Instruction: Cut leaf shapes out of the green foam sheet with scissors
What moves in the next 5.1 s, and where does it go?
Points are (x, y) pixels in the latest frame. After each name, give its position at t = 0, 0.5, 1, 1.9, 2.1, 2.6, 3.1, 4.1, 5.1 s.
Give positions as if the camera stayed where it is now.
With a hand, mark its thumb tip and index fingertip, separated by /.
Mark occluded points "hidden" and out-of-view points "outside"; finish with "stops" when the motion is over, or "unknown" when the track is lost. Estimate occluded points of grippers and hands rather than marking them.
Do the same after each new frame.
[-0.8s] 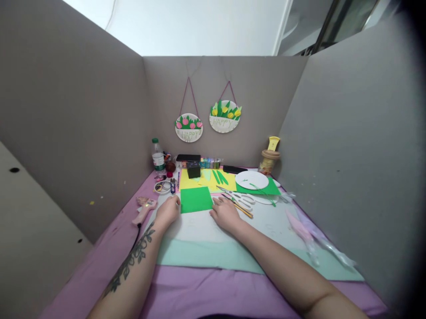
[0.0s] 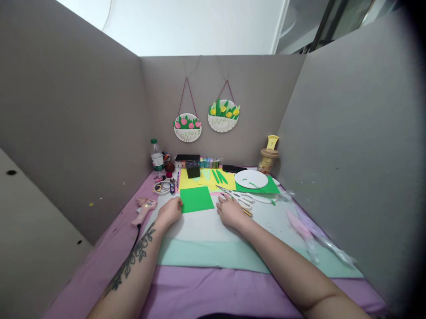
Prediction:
left hand: (178, 208)/(182, 206) (176, 212)/(183, 211) (187, 212)/(189, 214) (186, 211)/(186, 216) (185, 212)/(185, 217) (183, 213)/(185, 217) (186, 212)/(186, 216) (184, 214)/(184, 212) (177, 214)/(183, 210)
right hand: (218, 210)/(216, 208) (217, 206)/(214, 208) (214, 206)/(212, 208) (196, 210)/(194, 212) (195, 209)/(193, 212) (195, 209)/(194, 211) (194, 209)/(193, 211) (193, 210)/(194, 206) (201, 201)/(202, 198)

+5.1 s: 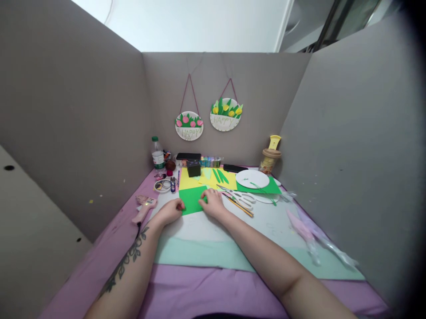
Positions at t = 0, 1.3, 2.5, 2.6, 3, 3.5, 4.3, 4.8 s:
left hand: (178, 212)/(184, 208) (187, 212)/(189, 210) (190, 210)/(194, 212) (189, 210)/(193, 213) (190, 208)/(193, 210) (188, 205)/(189, 209) (179, 205)/(183, 206) (186, 207)/(194, 207)
right hand: (202, 200)/(203, 197) (211, 204)/(214, 199) (209, 206)/(207, 208) (208, 208)/(206, 210) (207, 208)/(205, 209) (207, 204)/(206, 206) (213, 201)/(213, 202) (214, 202)/(213, 201)

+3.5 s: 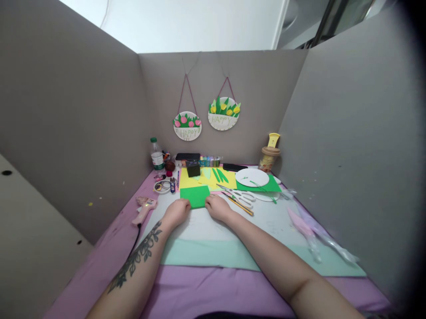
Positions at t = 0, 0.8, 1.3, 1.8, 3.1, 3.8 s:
left hand: (188, 206)/(189, 210) (179, 206)/(183, 206) (186, 208)/(194, 207) (191, 209)/(193, 210) (183, 206)/(186, 207) (192, 212)/(195, 211)
right hand: (207, 204)/(206, 206) (213, 200)/(213, 202) (214, 202)/(213, 201) (199, 212)/(195, 207) (213, 201)/(211, 203) (201, 211)/(196, 203)

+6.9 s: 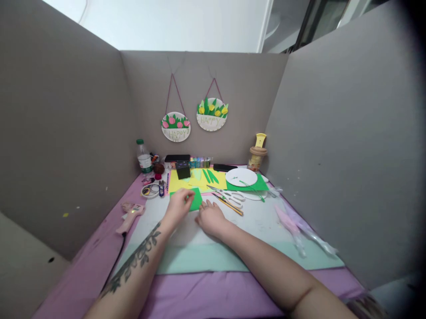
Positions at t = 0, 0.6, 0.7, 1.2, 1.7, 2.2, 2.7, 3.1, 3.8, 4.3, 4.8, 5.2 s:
yellow craft knife: (233, 208) (233, 208) (233, 208) (233, 208) (216, 202) (212, 207) (213, 209) (211, 209) (205, 211) (204, 211) (200, 213) (198, 214)
right hand: (195, 217)/(199, 206) (173, 230)/(176, 211) (176, 229)/(179, 211) (212, 206)/(212, 202) (220, 201)/(218, 200) (218, 207)/(214, 207) (218, 208)/(214, 208) (217, 209)/(212, 209) (211, 210)/(207, 211) (211, 210)/(207, 211) (206, 211)/(203, 213) (203, 212)/(200, 214)

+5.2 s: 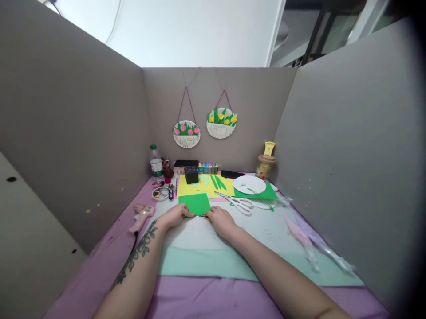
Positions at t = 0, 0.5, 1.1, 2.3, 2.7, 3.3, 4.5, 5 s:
yellow craft knife: (207, 218) (207, 219) (203, 220) (199, 219) (224, 205) (236, 214) stops
left hand: (194, 216)/(192, 221) (191, 216)/(188, 221) (190, 216)/(183, 222) (184, 215)/(188, 217) (188, 219)/(188, 217) (206, 209)/(203, 215) (201, 210)/(196, 214) (201, 210)/(198, 215)
right hand: (211, 218)/(208, 219) (215, 219)/(209, 219) (209, 219)/(205, 221) (204, 218)/(197, 218) (229, 208)/(223, 205) (208, 209)/(211, 213) (221, 198)/(222, 201) (220, 198)/(227, 204)

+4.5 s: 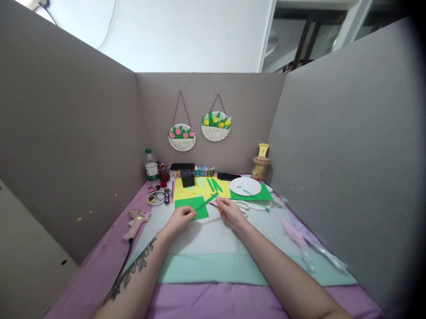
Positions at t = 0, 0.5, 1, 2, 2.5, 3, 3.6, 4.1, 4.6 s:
narrow green strip: (206, 203) (208, 206) (205, 206) (181, 201) (184, 200) (180, 197) (171, 197) stops
white-handled scissors: (240, 206) (240, 206) (240, 206) (240, 206) (232, 203) (225, 192) (197, 217) stops
left hand: (197, 214)/(193, 219) (197, 214)/(194, 219) (205, 211)/(205, 213) (191, 201)/(186, 210) (194, 204)/(189, 208) (192, 202)/(186, 205) (184, 198)/(179, 202) (187, 201)/(182, 201) (187, 201)/(182, 202)
right hand: (217, 201)/(218, 204) (217, 201)/(223, 207) (212, 204)/(215, 209) (214, 207)/(215, 210) (236, 209)/(236, 204) (224, 201)/(224, 200) (206, 232)/(206, 227) stops

